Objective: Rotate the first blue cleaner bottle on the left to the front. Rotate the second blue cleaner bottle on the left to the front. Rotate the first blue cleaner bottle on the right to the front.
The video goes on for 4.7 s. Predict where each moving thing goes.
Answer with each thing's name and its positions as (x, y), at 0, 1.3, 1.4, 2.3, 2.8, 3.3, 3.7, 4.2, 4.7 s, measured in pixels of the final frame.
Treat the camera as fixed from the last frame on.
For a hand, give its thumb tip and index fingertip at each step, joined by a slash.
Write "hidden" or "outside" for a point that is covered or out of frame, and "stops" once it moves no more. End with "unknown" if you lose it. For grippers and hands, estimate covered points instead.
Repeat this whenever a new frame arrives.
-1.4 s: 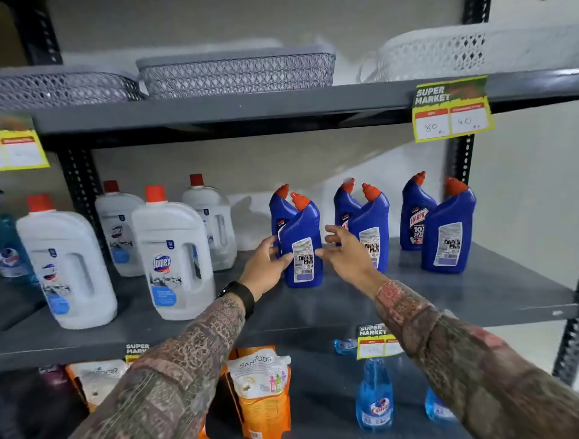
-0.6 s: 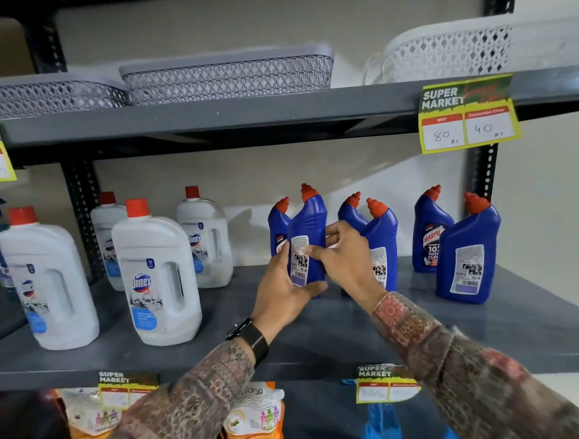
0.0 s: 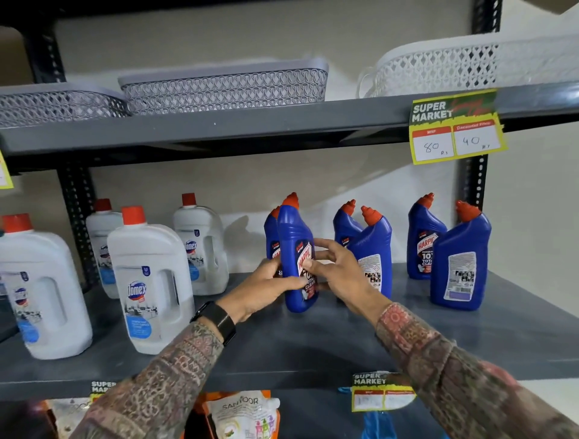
blue Harpic cleaner bottle: (296, 255) (293, 269) stops
blue Harpic cleaner bottle: (372, 254) (372, 254) (372, 254) (384, 238) (384, 248) (379, 252) (378, 263) stops
left hand: (309, 282)/(310, 261) (329, 269)/(331, 256) (357, 268)/(351, 247) (413, 284)/(381, 242) (403, 269)/(404, 252) (372, 264)/(368, 246) (373, 275)/(365, 256) (416, 262)/(419, 251) (448, 275)/(436, 259)
right hand: (303, 261)/(307, 243) (383, 251)/(392, 232) (395, 252)/(407, 231) (381, 246)/(393, 239) (390, 252)/(391, 236) (388, 267)/(394, 245) (389, 279)/(393, 257) (473, 244)/(479, 227) (470, 266)/(470, 249)

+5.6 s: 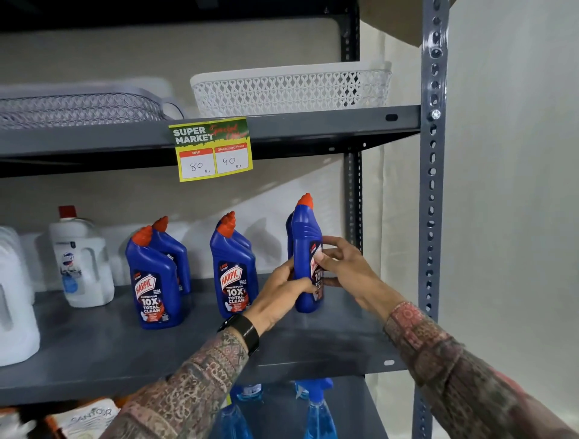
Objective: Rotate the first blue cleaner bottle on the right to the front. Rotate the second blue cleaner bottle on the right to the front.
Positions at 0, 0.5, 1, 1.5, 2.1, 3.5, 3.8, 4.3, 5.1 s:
blue Harpic cleaner bottle: (234, 272) (234, 272) (234, 272) (234, 272) (234, 272) (234, 271) (233, 278) (225, 289) (216, 291)
blue Harpic cleaner bottle: (307, 256) (305, 259) (309, 269) (317, 278) (314, 284) stops
left hand: (316, 286)/(321, 264) (300, 275)/(297, 253) (304, 285)/(295, 257) (311, 304)/(307, 282) (306, 322)/(301, 296) (225, 292)/(221, 270) (221, 299)/(219, 276) (207, 319)/(207, 293) (201, 327)/(196, 296)
right hand: (315, 253)/(316, 240) (314, 270)/(320, 249) (314, 282)/(324, 257) (318, 305)/(329, 282) (326, 327)/(332, 293) (239, 293)/(253, 269) (241, 301)/(248, 283) (236, 327)/(242, 301) (227, 332)/(238, 300)

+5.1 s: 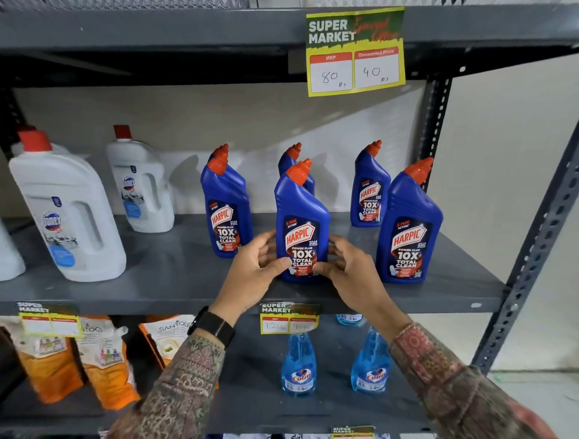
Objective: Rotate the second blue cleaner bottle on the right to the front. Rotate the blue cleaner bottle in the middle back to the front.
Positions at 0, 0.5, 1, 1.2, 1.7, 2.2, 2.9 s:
blue Harpic cleaner bottle: (227, 208) (227, 208) (228, 211) (228, 218) (218, 229) (205, 227) (205, 228)
left hand: (290, 259)/(282, 230) (212, 247)/(211, 232) (216, 233)/(214, 214) (213, 240)/(209, 220) (191, 254)/(189, 232) (190, 259)/(186, 231) (192, 264)/(185, 234)
right hand: (314, 266)/(320, 236) (270, 276)/(278, 269) (233, 230)/(246, 206) (234, 234)/(248, 215) (227, 252)/(241, 233) (207, 260)/(222, 235) (212, 265)/(227, 237)

